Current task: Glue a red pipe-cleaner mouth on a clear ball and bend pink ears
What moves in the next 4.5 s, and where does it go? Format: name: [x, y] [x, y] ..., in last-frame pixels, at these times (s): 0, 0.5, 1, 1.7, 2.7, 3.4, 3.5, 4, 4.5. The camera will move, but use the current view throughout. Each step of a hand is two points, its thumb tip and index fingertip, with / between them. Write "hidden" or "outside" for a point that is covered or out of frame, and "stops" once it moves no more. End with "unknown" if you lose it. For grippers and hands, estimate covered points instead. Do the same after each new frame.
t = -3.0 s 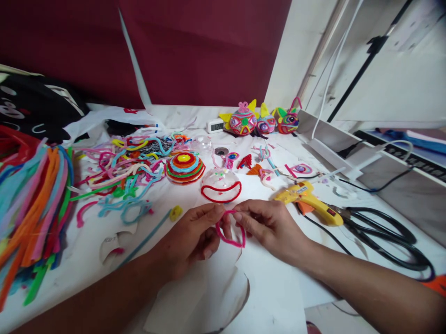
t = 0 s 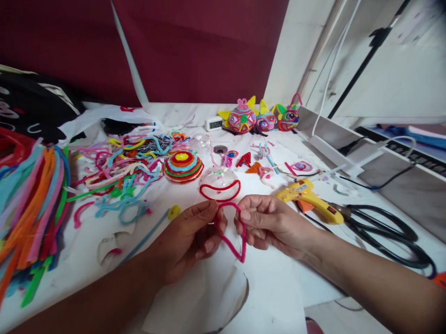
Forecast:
pink pipe-cleaner loop: [232, 229] [232, 224] [233, 229] [232, 218] [238, 228] [241, 236] [241, 238] [241, 237] [235, 224]
left hand: [225, 207]/[222, 223] [220, 203]/[229, 220] [227, 208]/[224, 226] [224, 207]/[226, 217] [232, 218]/[231, 234] [236, 221]/[234, 234] [237, 222]/[235, 237] [236, 221]/[234, 234] [226, 209]/[230, 223]
right hand: [239, 215]/[242, 219] [242, 211]/[243, 214] [244, 214]/[245, 218] [247, 197]/[248, 208] [244, 205]/[248, 211] [241, 216]/[229, 211] [241, 216]/[231, 214] [239, 216]/[233, 213] [240, 212]/[237, 219]

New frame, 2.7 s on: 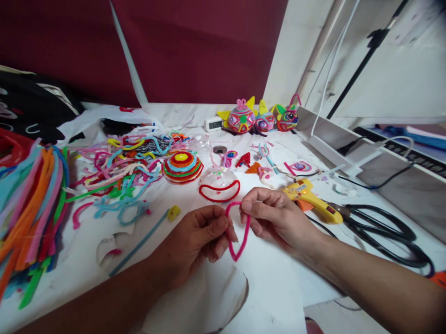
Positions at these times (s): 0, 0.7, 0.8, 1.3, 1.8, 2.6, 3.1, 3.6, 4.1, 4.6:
pink pipe-cleaner loop: [238, 228] [240, 236] [241, 238] [240, 237] [235, 224] [230, 235] [231, 235] [230, 224] [230, 226] [231, 220]
left hand: [232, 218]/[231, 234] [235, 221]/[233, 234] [237, 222]/[234, 238] [235, 222]/[234, 234] [226, 209]/[230, 223] [228, 211]/[223, 230] [229, 210]/[224, 229] [220, 202]/[226, 222] [223, 207]/[219, 226] [221, 205]/[229, 219]
right hand: [244, 205]/[247, 211] [241, 216]/[229, 211] [241, 216]/[230, 215] [239, 216]/[233, 213] [239, 212]/[236, 219] [229, 227]/[234, 228] [231, 226]/[237, 225] [239, 210]/[241, 212] [238, 215]/[244, 220] [243, 206]/[246, 211]

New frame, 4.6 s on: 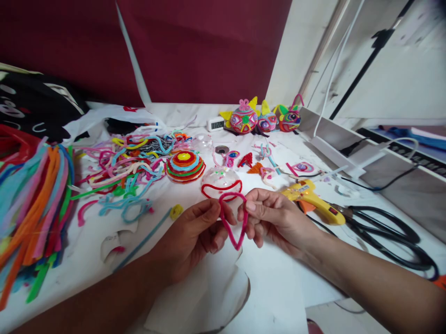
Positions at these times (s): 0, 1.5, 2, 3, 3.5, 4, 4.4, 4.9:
pink pipe-cleaner loop: [233, 219] [235, 205] [237, 205] [243, 214] [244, 211] [244, 216] [241, 230] [239, 232]
left hand: [224, 204]/[232, 218] [241, 226]/[236, 249] [240, 224]/[234, 250] [243, 235]/[238, 257] [244, 233]/[239, 253] [243, 225]/[236, 249] [243, 230]/[235, 253] [241, 221]/[238, 235]
right hand: [246, 205]/[248, 210] [244, 211]/[245, 210] [237, 219]/[245, 221] [232, 223]/[238, 228] [236, 219]/[236, 219] [239, 210]/[240, 220] [242, 201]/[245, 221] [239, 214]/[231, 215]

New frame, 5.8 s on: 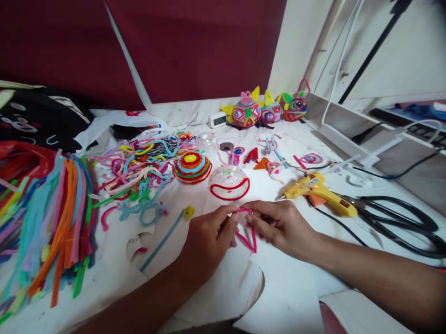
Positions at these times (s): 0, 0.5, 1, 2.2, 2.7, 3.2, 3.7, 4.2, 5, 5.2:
pink pipe-cleaner loop: [245, 229] [247, 229] [242, 217] [238, 207] [229, 187] [262, 191] [272, 192] [270, 195] [263, 193] [262, 192]
left hand: [238, 217]/[241, 215] [236, 214]/[238, 223] [246, 216]/[243, 221] [254, 224]/[249, 237] [238, 209]/[234, 220] [255, 203]/[250, 211] [264, 201]/[261, 201] [258, 204]/[256, 204] [252, 202]/[251, 203] [252, 201]/[251, 202]
right hand: [249, 219]/[244, 222] [247, 215]/[243, 220] [246, 215]/[252, 219] [247, 214]/[250, 219] [256, 221]/[246, 219] [162, 321]/[149, 310] [166, 311]/[144, 313] [169, 321]/[161, 297] [168, 306]/[152, 290] [164, 318]/[158, 286]

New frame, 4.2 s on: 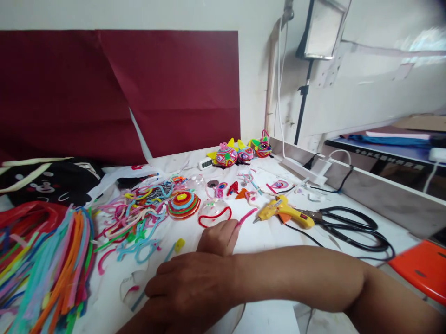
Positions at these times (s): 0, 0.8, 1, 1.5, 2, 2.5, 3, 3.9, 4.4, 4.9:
pink pipe-cleaner loop: [245, 218] [241, 218] [240, 217] [234, 207] [216, 198] [216, 199] [223, 202] [225, 202] [222, 207] [221, 205]
left hand: [236, 227]/[237, 228] [232, 226]/[234, 229] [232, 226]/[233, 228] [229, 221]/[230, 226] [225, 208]/[222, 216] [227, 211]/[225, 215] [230, 213]/[228, 221] [229, 210]/[227, 216] [223, 206]/[221, 211] [222, 207]/[221, 211]
right hand: outside/[153, 321] [159, 329]/[146, 316] outside/[151, 314] [154, 326]/[156, 307] [170, 302]/[184, 288] [223, 198]/[227, 204] [224, 204]/[232, 207] [226, 204]/[234, 208] [221, 217]/[226, 213] [217, 221]/[226, 216]

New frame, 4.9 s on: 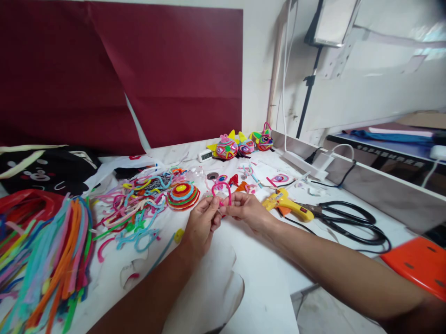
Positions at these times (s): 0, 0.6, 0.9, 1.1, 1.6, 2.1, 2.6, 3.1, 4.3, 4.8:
pink pipe-cleaner loop: [222, 197] [222, 196] [224, 196] [220, 196] [219, 195] [219, 197] [216, 202] [215, 206] [220, 223] [216, 230]
left hand: [223, 198]/[221, 202] [224, 199]/[220, 207] [225, 199]/[222, 207] [222, 196]/[218, 204] [223, 197]/[219, 206] [222, 196]/[215, 205] [210, 189]/[209, 197] [213, 190]/[210, 199] [200, 190]/[200, 194] [213, 212]/[213, 194]
right hand: [217, 212]/[226, 207] [220, 210]/[227, 209] [221, 211]/[225, 210] [220, 210]/[224, 206] [219, 209]/[225, 207] [222, 199]/[226, 205] [221, 203]/[227, 209] [220, 208]/[227, 211] [225, 218]/[233, 222] [235, 210]/[235, 215]

